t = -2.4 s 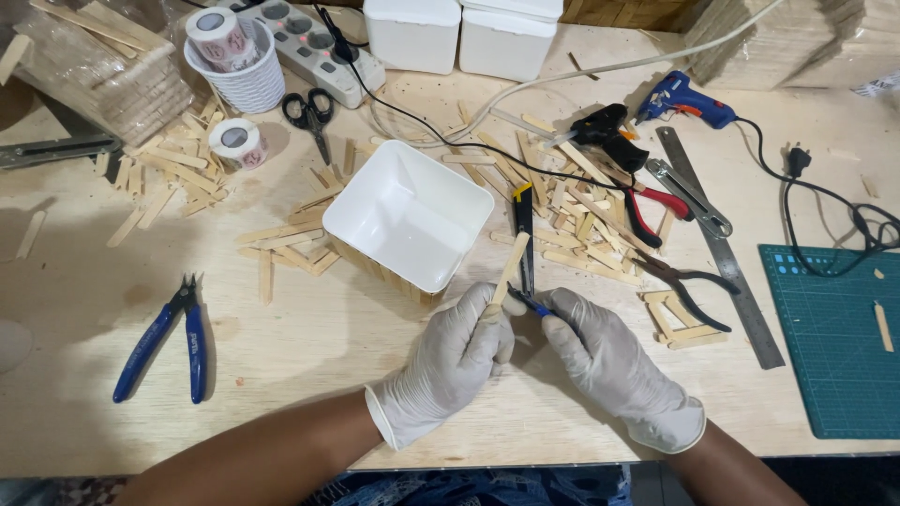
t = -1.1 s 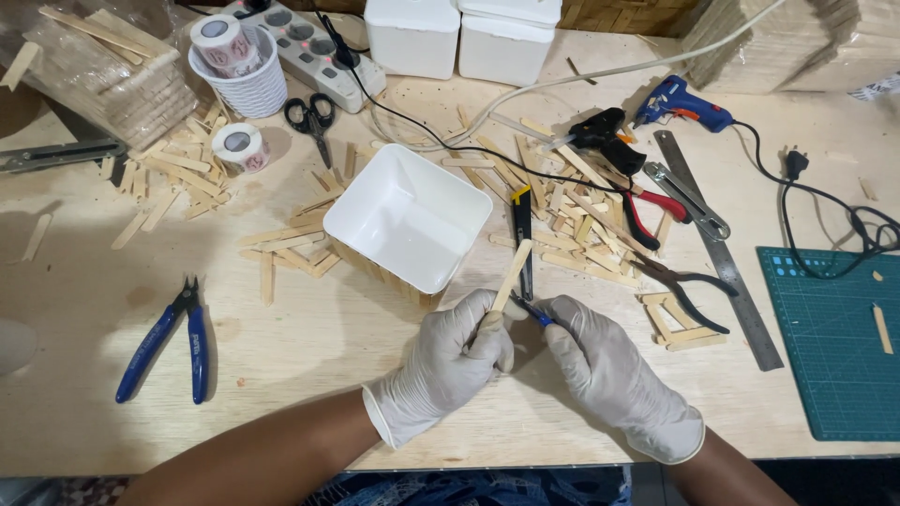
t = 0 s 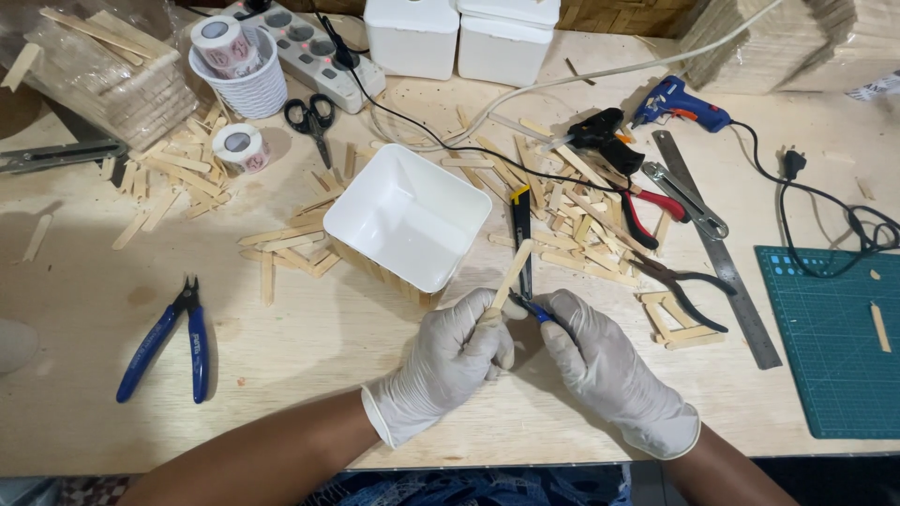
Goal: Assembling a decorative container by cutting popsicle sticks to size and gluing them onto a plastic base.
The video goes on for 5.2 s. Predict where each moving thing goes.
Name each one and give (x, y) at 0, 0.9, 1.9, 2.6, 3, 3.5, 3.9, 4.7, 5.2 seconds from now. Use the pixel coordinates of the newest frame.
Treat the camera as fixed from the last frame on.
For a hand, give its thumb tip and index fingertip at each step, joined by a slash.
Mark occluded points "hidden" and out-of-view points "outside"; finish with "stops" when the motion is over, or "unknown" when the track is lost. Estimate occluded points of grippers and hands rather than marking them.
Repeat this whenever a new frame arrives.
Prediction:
wooden popsicle stick: (509, 280) (505, 274) (511, 278) (515, 285) (520, 291) (509, 281) (493, 267) (511, 278) (510, 286)
blue-handled flush cutters: (540, 312) (539, 312) (540, 313) (546, 318) (550, 327) (546, 320) (558, 317) (550, 328) (546, 327)
left hand: (498, 316)/(505, 338) (496, 310)/(507, 329) (502, 306)/(521, 320) (502, 324)/(509, 346) (508, 333)/(511, 355) (497, 318)/(506, 342) (481, 303)/(500, 320) (494, 300)/(508, 316) (498, 310)/(500, 327)
right hand: (548, 328)/(532, 305) (538, 334)/(539, 299) (545, 328)/(529, 314) (546, 335)/(541, 320) (544, 336)/(547, 326) (534, 333)/(551, 305) (547, 324)/(570, 314) (537, 340)/(543, 327) (541, 344)/(541, 325)

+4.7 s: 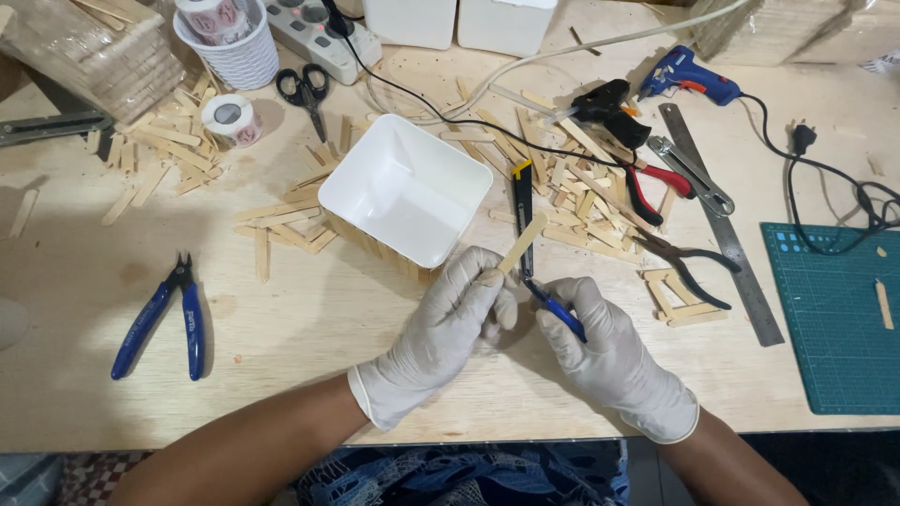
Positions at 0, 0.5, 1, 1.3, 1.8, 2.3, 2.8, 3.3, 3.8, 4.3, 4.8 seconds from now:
wooden popsicle stick: (515, 252) (513, 259) (515, 256) (515, 255) (516, 258) (522, 268) (513, 260) (503, 252) (509, 255) (513, 259) (517, 269)
left hand: (497, 274)/(510, 291) (501, 284)/(502, 302) (504, 285)/(508, 294) (507, 288)/(506, 297) (507, 289)/(511, 296) (513, 301)/(520, 302) (494, 285)/(505, 295) (489, 282)/(502, 288) (497, 288)/(499, 296) (501, 288)/(502, 299) (503, 292)/(508, 302)
right hand: (539, 316)/(546, 303) (544, 320)/(544, 301) (543, 321)/(538, 295) (540, 320)/(541, 296) (536, 320)/(531, 286) (543, 318)/(552, 318) (511, 314)/(522, 283) (541, 310)/(539, 278) (541, 326)/(546, 293) (537, 324)/(532, 283) (541, 324)/(528, 287)

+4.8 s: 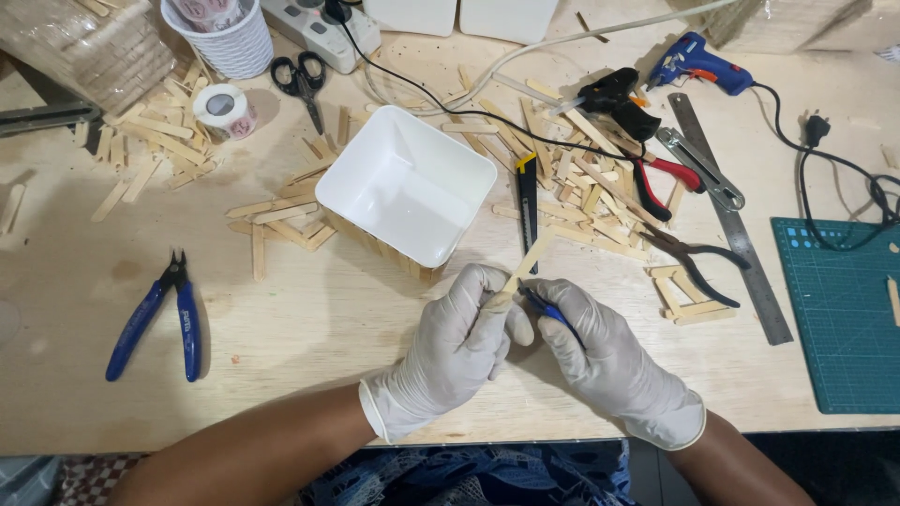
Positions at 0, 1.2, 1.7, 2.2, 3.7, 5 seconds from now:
wooden popsicle stick: (522, 270) (521, 270) (519, 267) (519, 265) (493, 251) (539, 285)
blue-handled flush cutters: (548, 308) (546, 309) (546, 309) (545, 308) (547, 302) (596, 282)
left hand: (508, 294)/(512, 303) (507, 305)/(515, 306) (507, 300)/(513, 302) (505, 299)/(512, 301) (477, 274)/(497, 283) (525, 308)/(524, 312)
right hand: (546, 326)/(532, 287) (551, 331)/(543, 283) (544, 328)/(534, 287) (542, 324)/(527, 293) (539, 320)/(556, 282) (567, 314)/(571, 269)

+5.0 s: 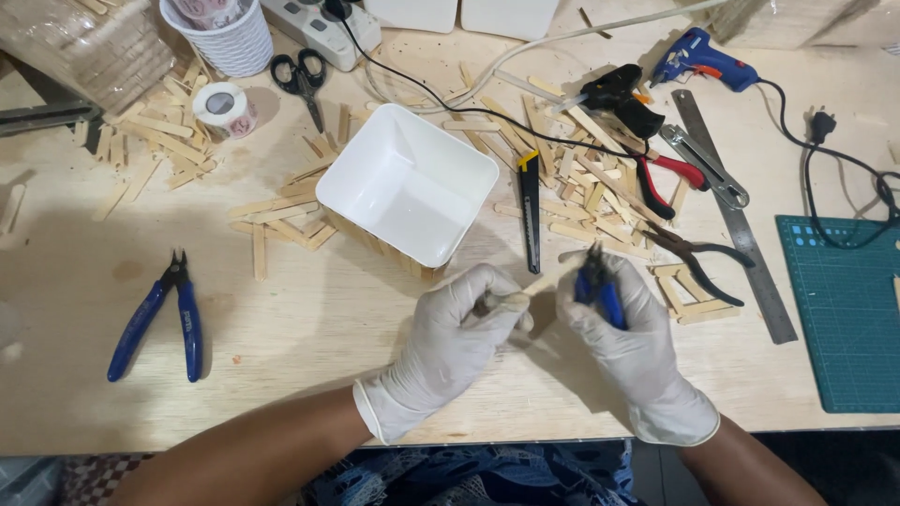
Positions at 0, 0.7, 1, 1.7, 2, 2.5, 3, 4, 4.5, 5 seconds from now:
wooden popsicle stick: (540, 284) (545, 309) (550, 310) (554, 299) (533, 270) (517, 260) (527, 274) (548, 221) (556, 189) (546, 193)
blue-handled flush cutters: (598, 281) (627, 268) (634, 267) (640, 265) (583, 275) (555, 315) (554, 313) (562, 253) (566, 227) (565, 233)
left hand: (526, 307)/(525, 311) (530, 324)/(543, 315) (543, 321)/(546, 316) (535, 313)/(540, 308) (515, 292)/(515, 275) (503, 287)/(499, 295) (513, 297)/(507, 300) (533, 236)/(537, 239) (541, 209)/(543, 220) (534, 207)/(537, 217)
right hand: (569, 313)/(573, 267) (579, 294)/(584, 283) (586, 294)/(594, 281) (602, 286)/(615, 259) (593, 291)/(593, 287) (551, 326)/(546, 278) (550, 327)/(541, 291) (563, 265)/(559, 250) (561, 229)/(561, 230) (555, 235)/(556, 227)

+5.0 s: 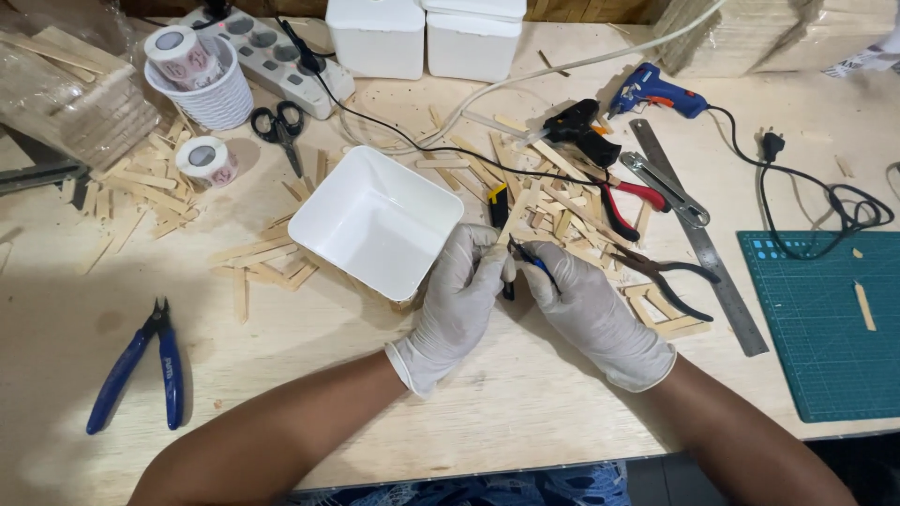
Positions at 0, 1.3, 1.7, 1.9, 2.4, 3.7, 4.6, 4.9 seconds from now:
wooden popsicle stick: (509, 226) (515, 232) (516, 232) (514, 232) (510, 230) (509, 229) (518, 247) (518, 247)
blue-handled flush cutters: (534, 261) (543, 280) (544, 279) (544, 279) (542, 274) (559, 273) (543, 288) (543, 287)
left hand: (498, 240)/(502, 250) (505, 247)/(508, 261) (506, 250)/(507, 263) (506, 250)/(507, 264) (499, 247)/(501, 259) (497, 252)/(500, 265) (502, 258)/(501, 279) (502, 262)/(502, 282)
right hand: (524, 264)/(526, 256) (534, 283)/(548, 272) (531, 282)/(543, 269) (531, 283)/(543, 269) (538, 280)/(548, 270) (563, 272)/(555, 272) (539, 292)/(531, 271) (537, 293)/(530, 276)

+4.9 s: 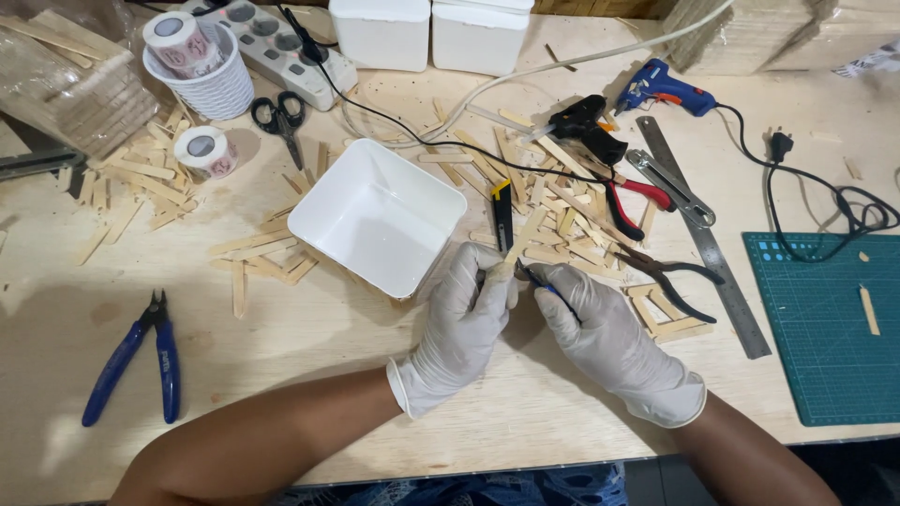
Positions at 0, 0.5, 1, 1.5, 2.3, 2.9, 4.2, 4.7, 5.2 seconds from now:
wooden popsicle stick: (520, 245) (520, 245) (521, 246) (528, 249) (513, 238) (514, 234) (558, 284) (527, 242) (521, 228)
blue-handled flush cutters: (544, 285) (543, 285) (542, 285) (544, 289) (554, 294) (560, 281) (629, 248) (579, 257) (568, 256)
left hand: (504, 259)/(504, 280) (508, 267)/(510, 286) (510, 271)/(509, 287) (517, 278)/(505, 294) (490, 256)/(521, 271) (492, 256)/(503, 270) (536, 296)/(545, 298) (500, 270)/(520, 273) (495, 253)/(510, 265)
right hand: (539, 291)/(532, 274) (543, 294)/(536, 280) (540, 296)/(535, 279) (545, 297)/(541, 290) (544, 297)/(536, 287) (544, 292)/(546, 269) (565, 263)/(577, 251) (567, 283)/(549, 264) (587, 260)/(537, 254)

